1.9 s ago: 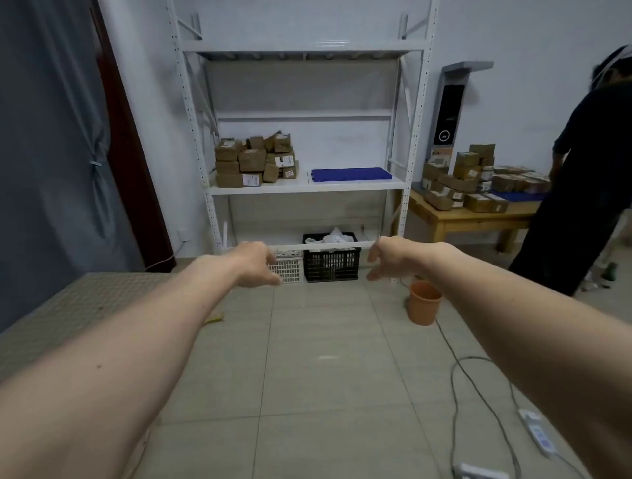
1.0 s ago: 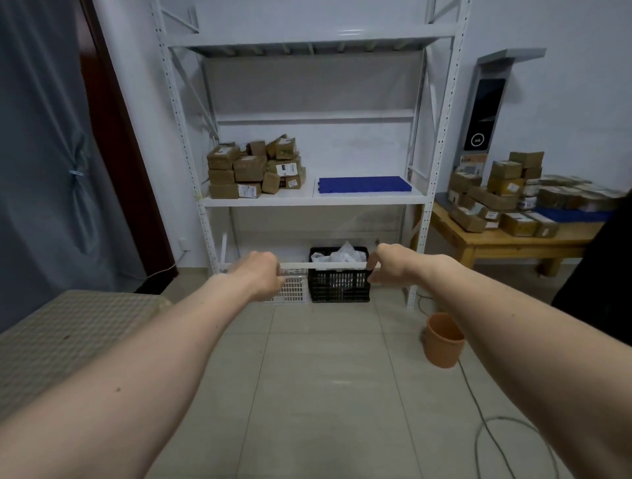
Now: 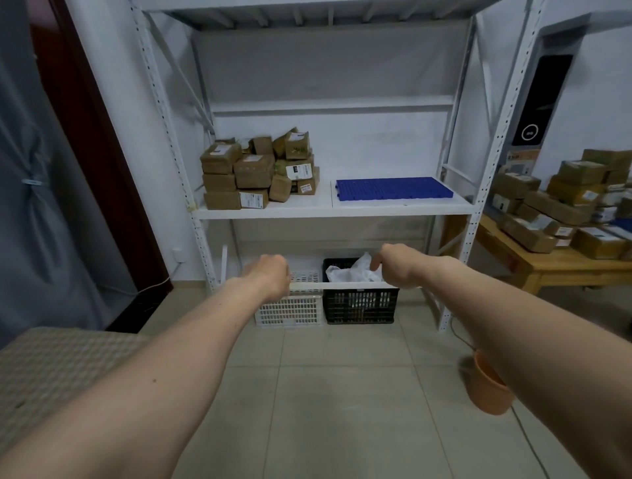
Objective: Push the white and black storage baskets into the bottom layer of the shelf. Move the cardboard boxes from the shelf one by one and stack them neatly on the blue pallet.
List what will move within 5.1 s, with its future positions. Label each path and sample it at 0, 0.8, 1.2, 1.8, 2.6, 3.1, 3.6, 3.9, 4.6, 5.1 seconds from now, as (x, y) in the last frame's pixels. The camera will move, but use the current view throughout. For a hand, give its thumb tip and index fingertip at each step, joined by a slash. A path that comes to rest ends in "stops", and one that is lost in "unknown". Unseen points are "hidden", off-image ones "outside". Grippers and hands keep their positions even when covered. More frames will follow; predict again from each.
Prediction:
small cardboard box with green lettering: (297, 145) (297, 145) (297, 145) (297, 145) (297, 145) (297, 145) (296, 144) (296, 144) (320, 138) (355, 148)
left hand: (283, 277)/(284, 288) (312, 202)/(313, 205) (317, 207)/(314, 209) (290, 182)/(290, 183) (293, 168)/(290, 160) (291, 162)/(281, 145) (291, 159)/(284, 144) (294, 157)/(288, 146) (314, 148)/(310, 140) (350, 158)/(345, 148)
right hand: (387, 270)/(373, 268) (378, 199)/(373, 200) (366, 199)/(363, 199) (330, 173)/(327, 175) (319, 158)/(317, 161) (307, 149)/(311, 149) (300, 151)/(307, 146) (298, 149)/(304, 146) (323, 147)/(331, 140) (357, 154)/(367, 148)

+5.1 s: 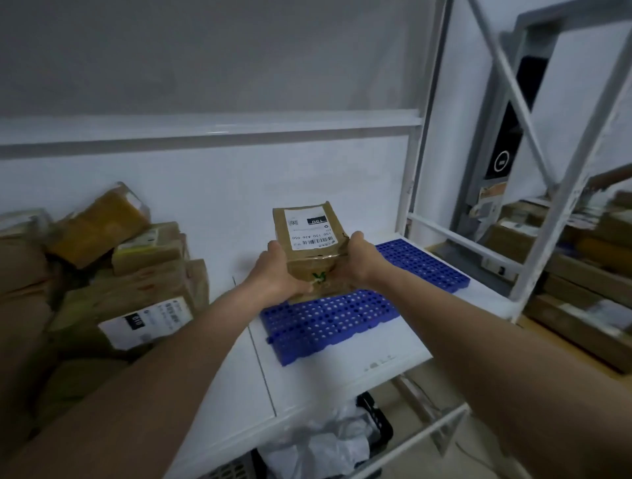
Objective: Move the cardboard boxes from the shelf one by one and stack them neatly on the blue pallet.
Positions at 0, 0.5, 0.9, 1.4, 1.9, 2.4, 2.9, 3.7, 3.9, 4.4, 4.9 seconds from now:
small cardboard box with green lettering: (312, 247) (420, 274) (443, 267) (433, 247) (417, 245) (409, 247) (401, 243) (404, 243) (407, 241) stops
left hand: (313, 287)/(287, 251) (436, 314)/(405, 282) (456, 303)/(430, 274) (445, 274)/(424, 255) (433, 274)/(409, 252) (425, 262)/(398, 252) (416, 258)/(393, 247) (420, 260)/(396, 248) (421, 262)/(398, 249) (388, 274)/(367, 262) (327, 324)/(285, 308)
right hand: (329, 269)/(347, 246) (445, 296)/(453, 273) (462, 290)/(470, 269) (445, 264)/(448, 246) (435, 253)/(429, 245) (433, 232)/(420, 244) (422, 235)/(417, 241) (425, 236)/(419, 242) (427, 230)/(427, 231) (406, 255)/(395, 244) (350, 299)/(322, 278)

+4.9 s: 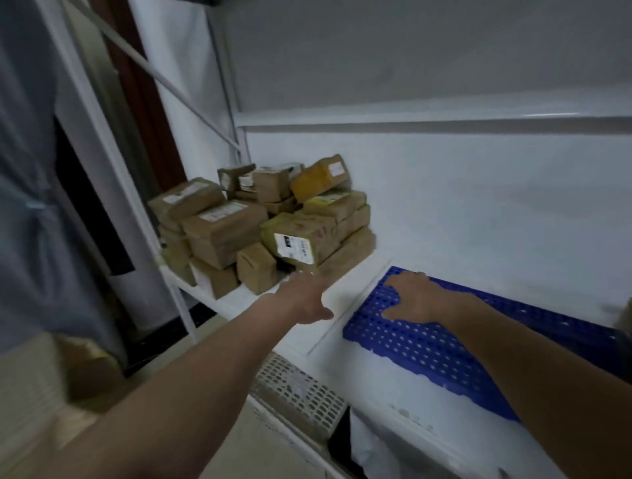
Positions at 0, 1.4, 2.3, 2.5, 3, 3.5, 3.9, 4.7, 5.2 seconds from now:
large cardboard box with handwritten label: (225, 231) (214, 226) (228, 229) (230, 217) (238, 177) (323, 214) (386, 276) (425, 287) (438, 293)
left hand: (335, 312)/(324, 280) (184, 239)/(183, 224) (194, 231)/(192, 226) (192, 224)/(188, 216) (189, 203)/(195, 186) (248, 233)/(258, 212) (306, 285)/(318, 263) (366, 288)/(367, 271) (374, 306)/(381, 289)
right hand: (381, 314)/(384, 282) (213, 240)/(231, 234) (215, 217)/(246, 222) (219, 210)/(241, 208) (205, 178)/(232, 169) (249, 207)/(290, 207) (338, 247)/(372, 267) (403, 273)/(420, 274) (443, 271)/(418, 275)

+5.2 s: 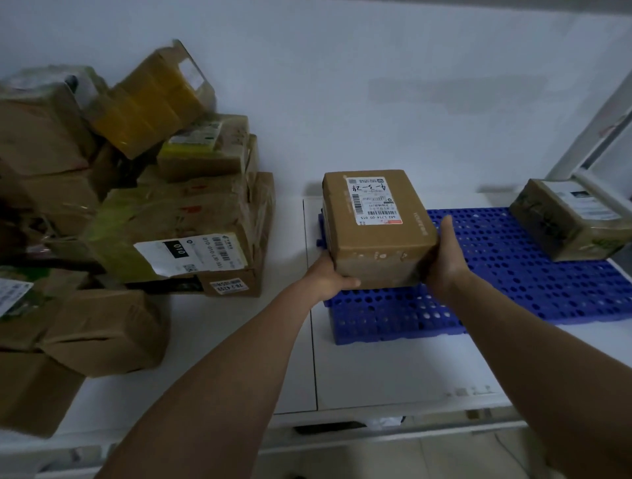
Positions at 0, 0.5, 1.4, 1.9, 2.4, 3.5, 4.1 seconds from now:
large cardboard box with handwritten label: (378, 227) (371, 222) (358, 219) stops
left hand: (363, 286)/(347, 256) (355, 279)/(340, 250) (217, 386)/(197, 351) outside outside outside outside
right hand: (446, 213)/(404, 225) (424, 212)/(397, 225) (272, 373)/(265, 311) outside outside outside outside

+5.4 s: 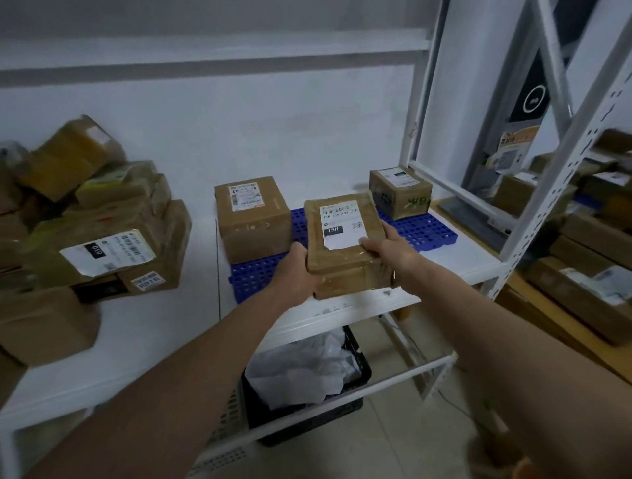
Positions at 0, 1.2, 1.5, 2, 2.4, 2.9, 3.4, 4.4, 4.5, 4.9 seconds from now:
taped cardboard box with black-and-white label: (346, 243) (318, 208) (312, 207) stops
left hand: (321, 277)/(312, 262) (307, 230)/(294, 189) (303, 233)/(288, 193) (308, 224)/(288, 195) (247, 225)/(226, 218) (145, 347)/(97, 340) outside outside outside outside
right hand: (364, 240)/(374, 223) (319, 202)/(337, 186) (319, 223)/(320, 190) (315, 220)/(317, 186) (246, 225)/(236, 200) (165, 313)/(136, 273) outside outside outside outside

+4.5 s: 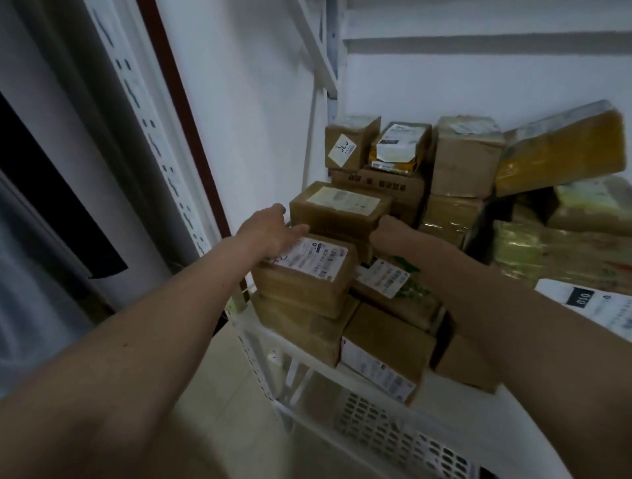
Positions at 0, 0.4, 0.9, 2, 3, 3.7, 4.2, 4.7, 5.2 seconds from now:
flat cardboard box with pale label: (340, 212) (341, 213) (367, 189) outside hidden hidden hidden hidden hidden
left hand: (311, 224)/(285, 210) (323, 201)/(304, 209) (347, 177)/(342, 165) outside outside unknown
right hand: (375, 240)/(372, 239) (365, 222)/(357, 226) (388, 207)/(393, 195) unknown

